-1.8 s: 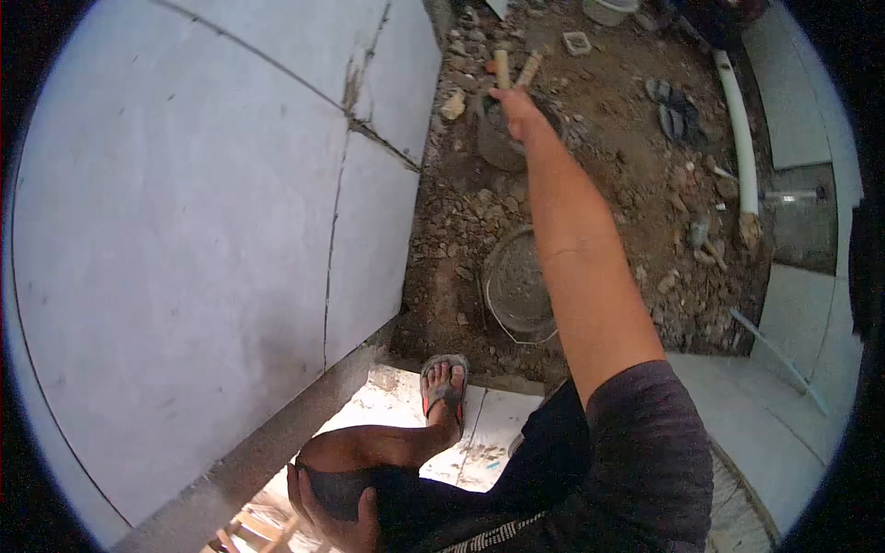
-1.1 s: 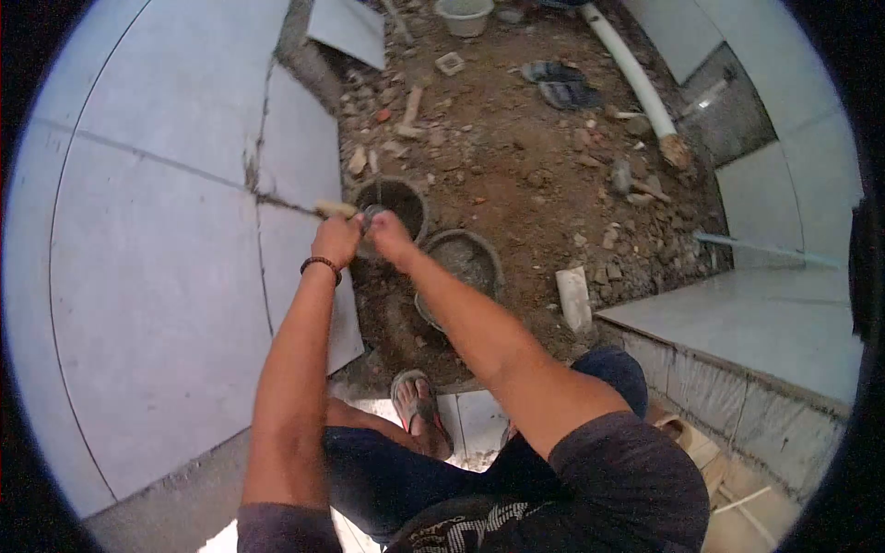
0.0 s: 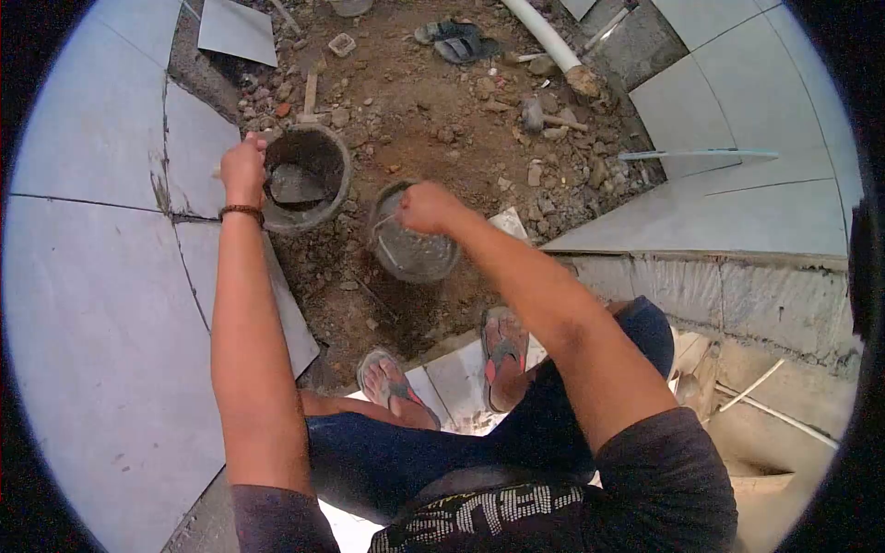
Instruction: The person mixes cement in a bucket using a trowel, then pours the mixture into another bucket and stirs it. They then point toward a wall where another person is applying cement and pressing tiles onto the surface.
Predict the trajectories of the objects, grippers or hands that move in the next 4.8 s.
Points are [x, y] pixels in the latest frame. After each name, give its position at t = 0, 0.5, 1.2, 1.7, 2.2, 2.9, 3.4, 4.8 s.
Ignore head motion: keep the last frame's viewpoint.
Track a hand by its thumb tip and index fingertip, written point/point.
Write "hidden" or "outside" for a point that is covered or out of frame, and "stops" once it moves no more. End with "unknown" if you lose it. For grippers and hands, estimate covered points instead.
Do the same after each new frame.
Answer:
dark bucket with a little cement: [300, 177] [333, 192] [376, 217] [375, 228] [367, 231] [388, 233] [393, 236] [373, 236]
gray bucket full of mortar: [413, 232] [471, 167] [478, 170] stops
wooden-handled trowel: [281, 184] [304, 173] [374, 191] [377, 197] [386, 225] [449, 219] [427, 262] [535, 160]
left hand: [252, 133]/[267, 149] [317, 152]/[312, 172] [367, 216]/[359, 227] [377, 272]/[375, 267] [331, 246]/[329, 247] [352, 222]/[346, 221] [365, 223]/[358, 221] [327, 245]/[324, 249]
right hand: [406, 216]/[414, 216] [472, 161]/[475, 165] [492, 152]/[496, 145] [360, 151]/[363, 131] [400, 212]/[398, 207] [475, 223]/[465, 212] [453, 257]/[448, 260] [535, 190]/[538, 188]

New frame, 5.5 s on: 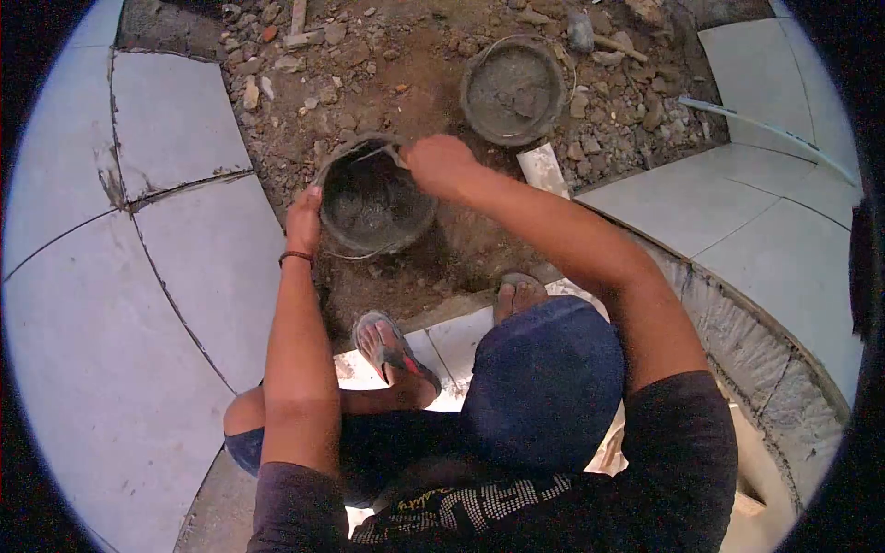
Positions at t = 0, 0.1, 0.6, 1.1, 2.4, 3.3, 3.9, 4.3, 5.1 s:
dark bucket with a little cement: [373, 198] [372, 197] [380, 192] [383, 196] [393, 195] [402, 198] [416, 213] [407, 226] [371, 242]
wooden-handled trowel: [386, 151] [377, 149] [387, 192] [399, 213] [424, 195] [435, 197] [448, 202] [442, 226] [404, 226]
left hand: [317, 188]/[316, 186] [316, 188]/[315, 183] [325, 182]/[320, 180] [331, 182]/[326, 176] [346, 174]/[338, 170] [359, 172]/[352, 168] [394, 183]/[377, 171] [404, 193]/[393, 175] [348, 246]/[332, 209]
right hand: [423, 170]/[424, 166] [411, 172]/[412, 169] [413, 217]/[415, 213] [434, 236]/[431, 233] [459, 224]/[456, 216] [464, 225]/[461, 216] [467, 222]/[469, 217] [469, 245]/[461, 239] [442, 250]/[426, 238]

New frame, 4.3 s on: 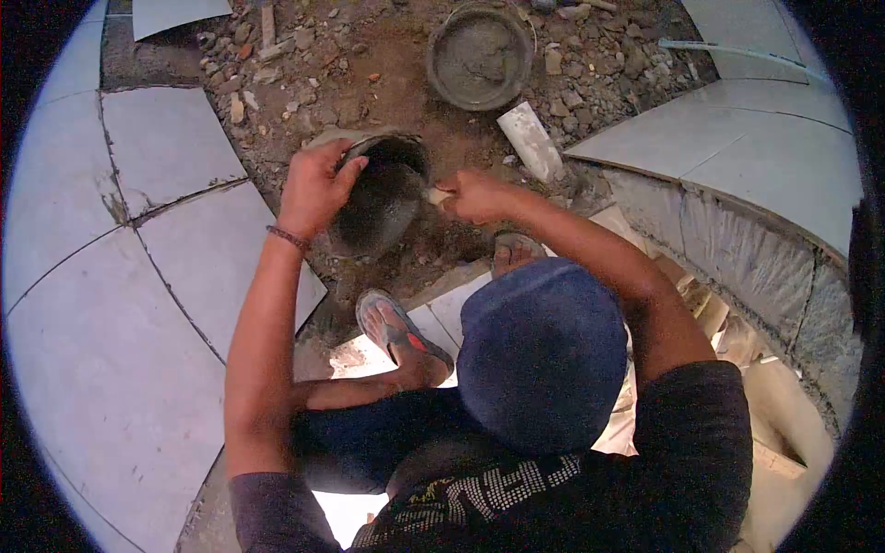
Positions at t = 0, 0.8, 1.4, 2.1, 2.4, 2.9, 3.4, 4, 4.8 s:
dark bucket with a little cement: [371, 191] [300, 189] [293, 184] [318, 162] [305, 169] [275, 203] [278, 199] [288, 202] [303, 195]
wooden-handled trowel: [418, 192] [369, 192] [340, 208] [362, 202] [419, 152] [507, 67] [510, 75] [522, 65] [513, 66]
left hand: [362, 160]/[351, 146] [280, 195]/[262, 166] [236, 199]/[221, 177] [235, 165]/[234, 154] [239, 161]/[235, 163] [190, 205]/[194, 202] [199, 195]/[201, 193] [212, 192]/[214, 191] [230, 182]/[232, 179]
right hand: [446, 206]/[440, 203] [408, 208]/[395, 202] [391, 227]/[367, 214] [421, 216]/[397, 208] [486, 177]/[459, 171] [521, 93]/[528, 77] [527, 119]/[535, 94] [540, 126]/[560, 102] [518, 121]/[533, 109]

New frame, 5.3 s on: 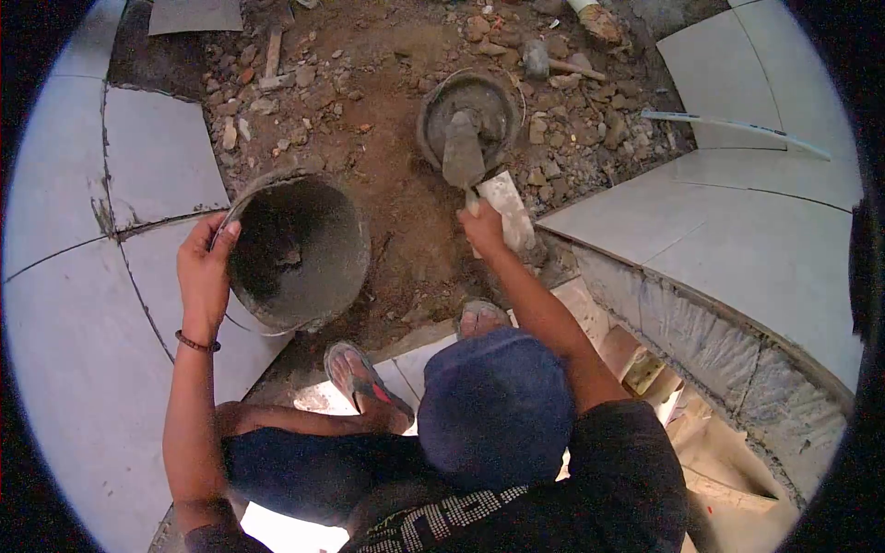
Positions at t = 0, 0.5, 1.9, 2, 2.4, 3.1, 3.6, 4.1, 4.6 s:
dark bucket with a little cement: [296, 252] [306, 243] [269, 281] [270, 281] [282, 265] [235, 227] [201, 217] [207, 224] [173, 203]
wooden-handled trowel: [466, 174] [455, 203] [416, 160] [414, 163] [376, 222] [387, 163] [164, 191] [177, 199] [171, 266]
left hand: [234, 224]/[234, 223] [247, 219]/[243, 215] [200, 281]/[200, 280] [202, 280]/[199, 280] [206, 262]/[205, 258] [152, 210]/[167, 226] [103, 226]/[140, 223] [119, 221]/[148, 226] [78, 239]/[107, 243]
right hand: [462, 212]/[472, 205] [452, 236]/[466, 236] [380, 179]/[401, 177] [378, 180]/[396, 182] [358, 257]/[371, 248] [461, 225]/[437, 158] [227, 210]/[230, 174] [226, 243]/[230, 210] [243, 293]/[230, 270]

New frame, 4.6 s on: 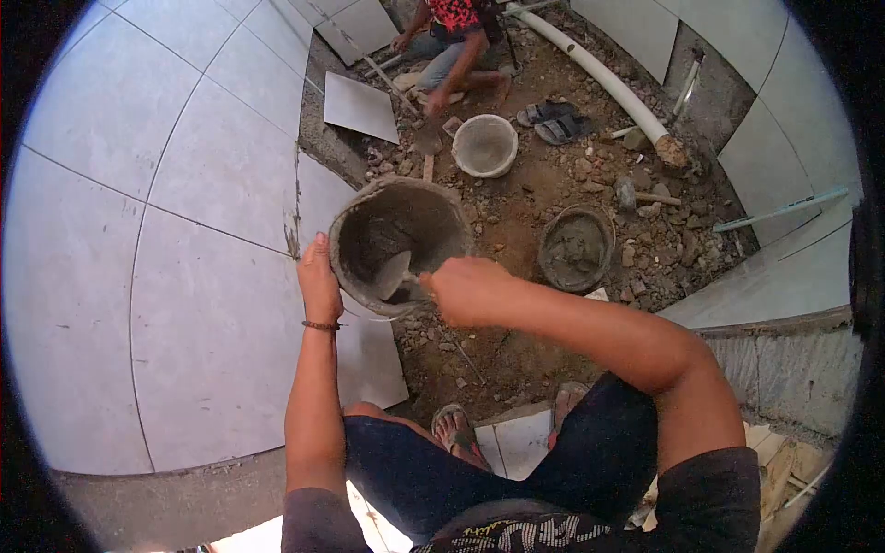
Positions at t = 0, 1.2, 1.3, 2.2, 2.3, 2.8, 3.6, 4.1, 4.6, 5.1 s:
dark bucket with a little cement: [400, 246] [408, 254] [408, 250] [393, 238] [392, 238] [387, 235] [394, 228] [393, 226] [392, 227] [401, 237]
wooden-handled trowel: [404, 274] [401, 242] [400, 260] [423, 266] [420, 250] [423, 261] [422, 223] [419, 235] [402, 218] [418, 233]
left hand: [320, 235]/[336, 250] [333, 235]/[348, 253] [334, 232]/[350, 252] [312, 232]/[333, 241] [313, 229]/[333, 241] [311, 231]/[329, 245] [318, 226]/[330, 246] [317, 225]/[333, 239] [306, 229]/[327, 231] [316, 231]/[335, 236]
right hand: [448, 299]/[438, 289] [438, 278]/[430, 262] [444, 290]/[437, 281] [458, 276]/[458, 271] [451, 266]/[452, 262] [457, 273]/[456, 268] [451, 249]/[452, 245] [449, 261]/[449, 256] [436, 251]/[434, 241] [454, 264]/[452, 258]

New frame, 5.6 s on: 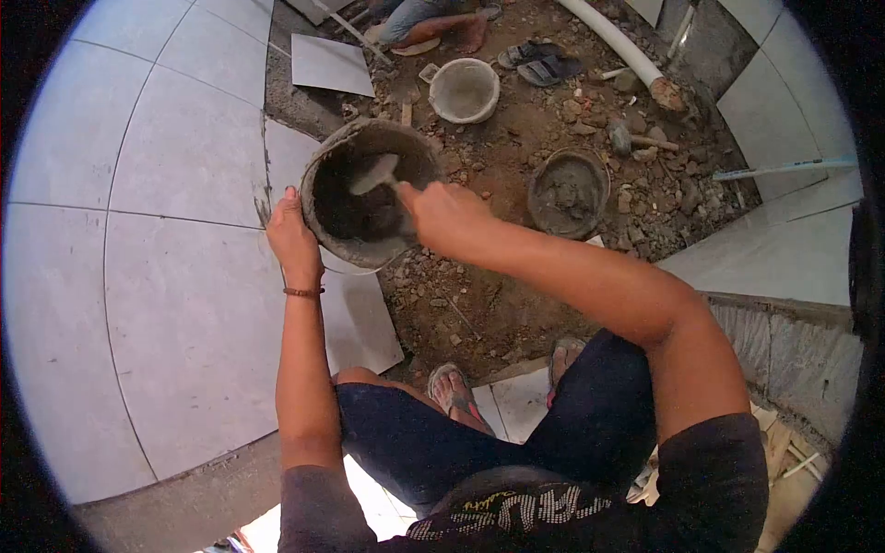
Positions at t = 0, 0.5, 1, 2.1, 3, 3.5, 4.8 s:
dark bucket with a little cement: [371, 192] [364, 182] [363, 177] [376, 214] [353, 229] [339, 225] [315, 193]
wooden-handled trowel: [386, 178] [390, 165] [402, 170] [424, 205] [402, 231] [387, 237] [397, 175]
left hand: [291, 192]/[305, 211] [281, 193]/[297, 199] [285, 191]/[299, 208] [343, 213]/[323, 230] [298, 231]/[281, 248] [269, 237]/[256, 252] [247, 221]/[250, 232]
right hand: [421, 211]/[415, 196] [420, 196]/[416, 187] [426, 199]/[428, 186] [451, 211]/[448, 206] [424, 235]/[423, 222] [418, 237]/[411, 234] [466, 166]/[445, 179]

